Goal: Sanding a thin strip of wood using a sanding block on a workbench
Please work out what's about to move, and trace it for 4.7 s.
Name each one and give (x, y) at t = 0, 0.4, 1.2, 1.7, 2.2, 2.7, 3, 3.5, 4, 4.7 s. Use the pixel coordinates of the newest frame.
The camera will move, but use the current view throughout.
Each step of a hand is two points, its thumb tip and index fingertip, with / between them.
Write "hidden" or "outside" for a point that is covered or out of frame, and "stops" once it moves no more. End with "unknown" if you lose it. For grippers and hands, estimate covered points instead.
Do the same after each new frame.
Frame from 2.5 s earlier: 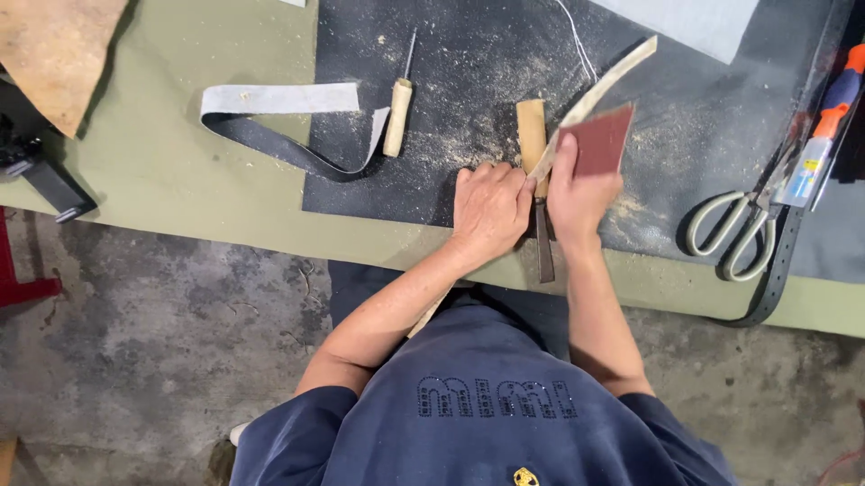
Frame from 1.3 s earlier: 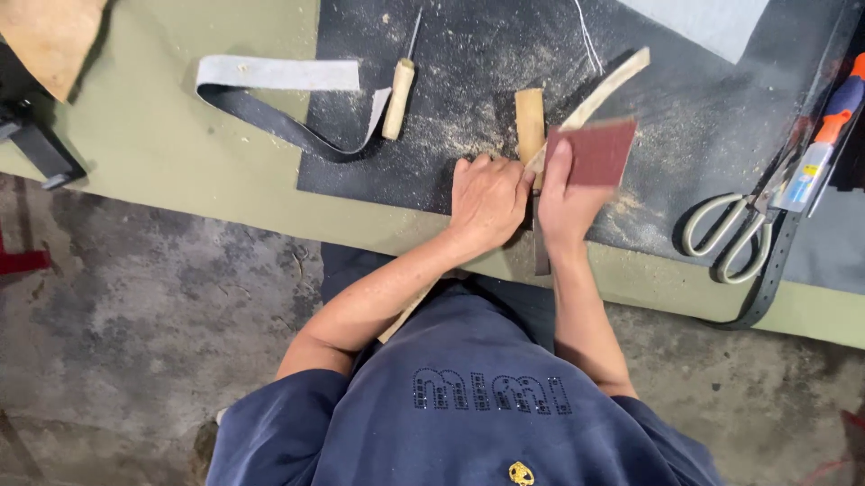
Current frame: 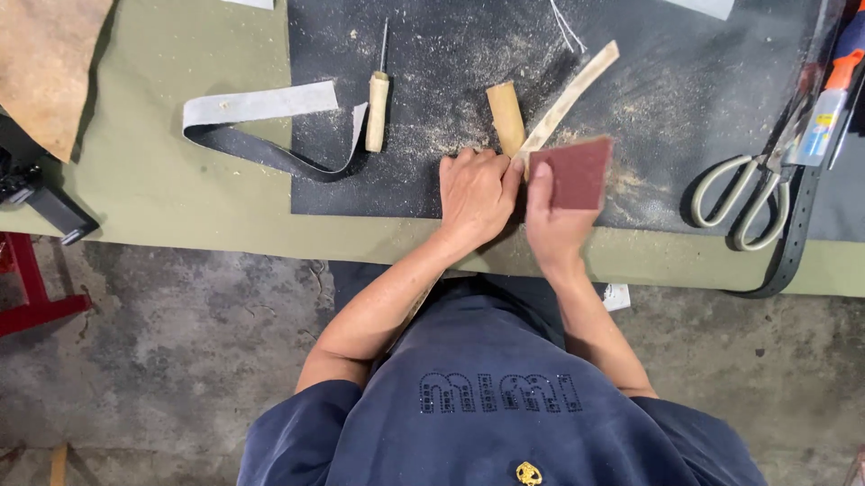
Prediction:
reddish-brown sanding block: (572, 174) (571, 138) (557, 161) (555, 148) (544, 174) (558, 120) (602, 153) (553, 163) (577, 151) (580, 115)
right hand: (539, 169)/(549, 156) (540, 138)/(546, 142) (528, 162)/(534, 159) (526, 145)/(529, 157) (520, 164)/(523, 177) (538, 121)/(531, 134) (568, 155)/(576, 138) (527, 165)/(525, 165) (545, 146)/(555, 128) (546, 110)/(552, 98)

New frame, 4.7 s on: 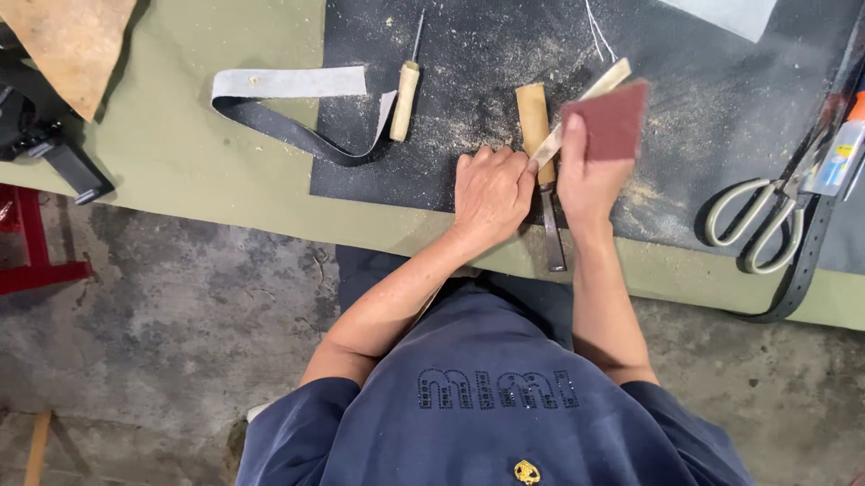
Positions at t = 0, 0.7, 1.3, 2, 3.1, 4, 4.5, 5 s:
reddish-brown sanding block: (607, 123) (597, 161) (599, 136) (595, 135) (594, 175) (621, 132) (596, 180) (593, 162)
right hand: (573, 115)/(580, 104) (564, 163)/(574, 152) (565, 135)/(572, 133) (560, 132)/(569, 128) (563, 172)/(569, 163) (587, 130)/(595, 118) (556, 179)/(566, 173) (556, 153)/(563, 157)

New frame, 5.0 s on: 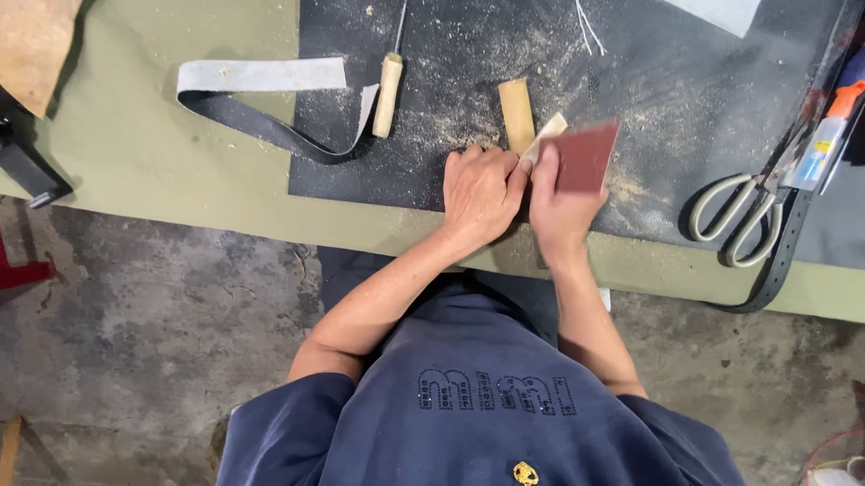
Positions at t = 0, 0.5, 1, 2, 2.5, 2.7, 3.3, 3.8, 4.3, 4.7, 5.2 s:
reddish-brown sanding block: (581, 158) (573, 169) (579, 145) (596, 141) (582, 149) (581, 152) (576, 167) (591, 130) (577, 159) (598, 116) (632, 143)
right hand: (545, 150)/(551, 153) (540, 166)/(551, 157) (547, 145)/(554, 138) (558, 138)/(575, 129) (549, 141)/(546, 155) (549, 144)/(554, 153) (546, 170)/(554, 160) (559, 124)/(586, 106) (554, 129)/(559, 130) (569, 116)/(573, 108) (604, 132)/(618, 116)

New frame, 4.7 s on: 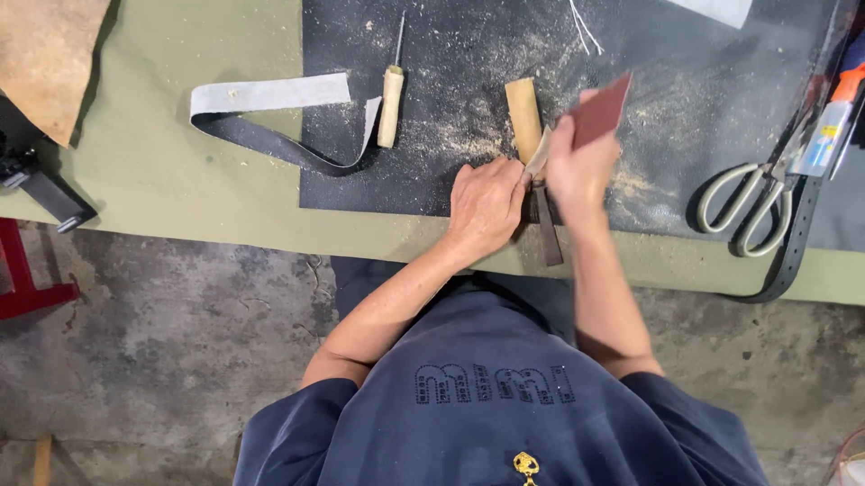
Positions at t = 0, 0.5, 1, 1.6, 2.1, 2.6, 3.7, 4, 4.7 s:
reddish-brown sanding block: (597, 113) (633, 138) (627, 136) (625, 137) (623, 137) (622, 137) (620, 136) (622, 137) (609, 171)
right hand: (569, 115)/(573, 107) (605, 128)/(617, 112) (598, 128)/(610, 109) (599, 130)/(610, 113) (597, 131)/(608, 112) (596, 132)/(607, 111) (593, 133)/(605, 113) (598, 132)/(608, 113) (572, 163)/(592, 138)

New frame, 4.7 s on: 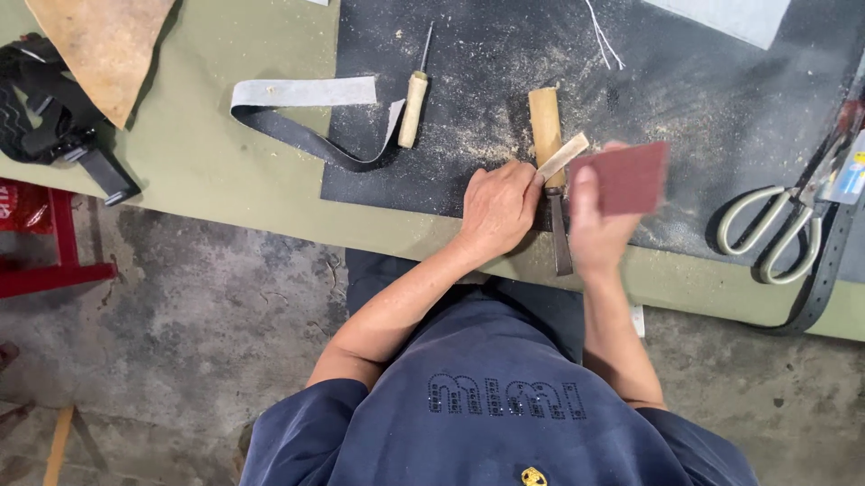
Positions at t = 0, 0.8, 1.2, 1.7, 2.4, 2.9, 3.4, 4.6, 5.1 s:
reddish-brown sanding block: (622, 180) (640, 152) (591, 166) (590, 165) (631, 145) (639, 148) (641, 139) outside (632, 159)
long thin pale strip: (557, 161) (557, 160) (550, 164) (545, 169) (557, 161) (559, 160) (561, 167) (673, 150) (694, 117)
left hand: (540, 177)/(528, 193) (541, 178)/(528, 191) (541, 174)/(530, 193) (540, 176)/(529, 192) (536, 175)/(525, 191) (537, 176)/(525, 193) (542, 187)/(524, 203) (501, 172)/(504, 174) (554, 158)/(536, 162)
right hand: (585, 171)/(606, 146) (605, 144)/(616, 125) (557, 166)/(564, 164) (564, 155)/(559, 155) (600, 135)/(628, 115) (605, 135)/(627, 118) (611, 134)/(621, 112) outside (602, 151)/(620, 129)

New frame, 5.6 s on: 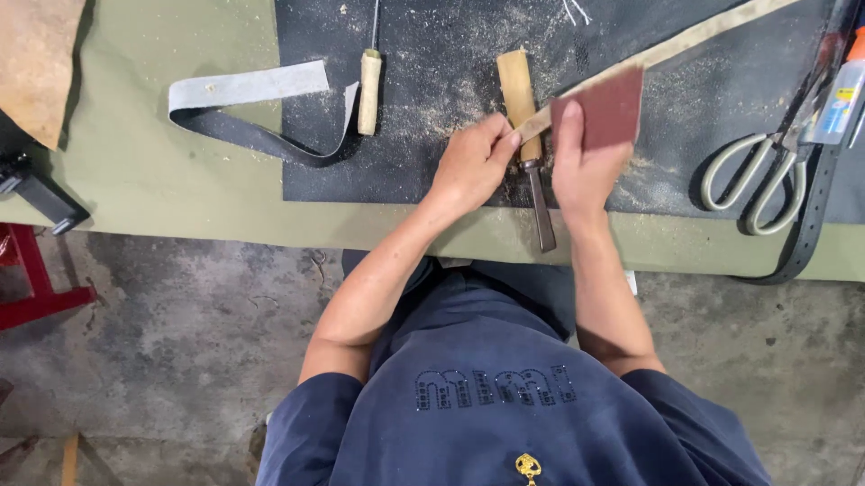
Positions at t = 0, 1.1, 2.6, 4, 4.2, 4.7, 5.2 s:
reddish-brown sanding block: (600, 113) (593, 119) (572, 124) (624, 117) (616, 113) (620, 118) (565, 148)
long thin pale strip: (649, 57) (632, 53) (609, 50) (652, 59) (675, 53) (619, 57) (622, 48)
left hand: (517, 135)/(512, 152) (517, 136)/(516, 154) (512, 142)/(511, 163) (498, 135)/(504, 130) (499, 141)/(505, 138) (512, 137)/(509, 154) (517, 136)/(506, 153)
right hand: (578, 112)/(580, 98) (562, 118)/(573, 109) (546, 117)/(549, 124) (603, 107)/(590, 96) (589, 115)/(584, 95) (594, 117)/(605, 103) (538, 143)/(540, 135)

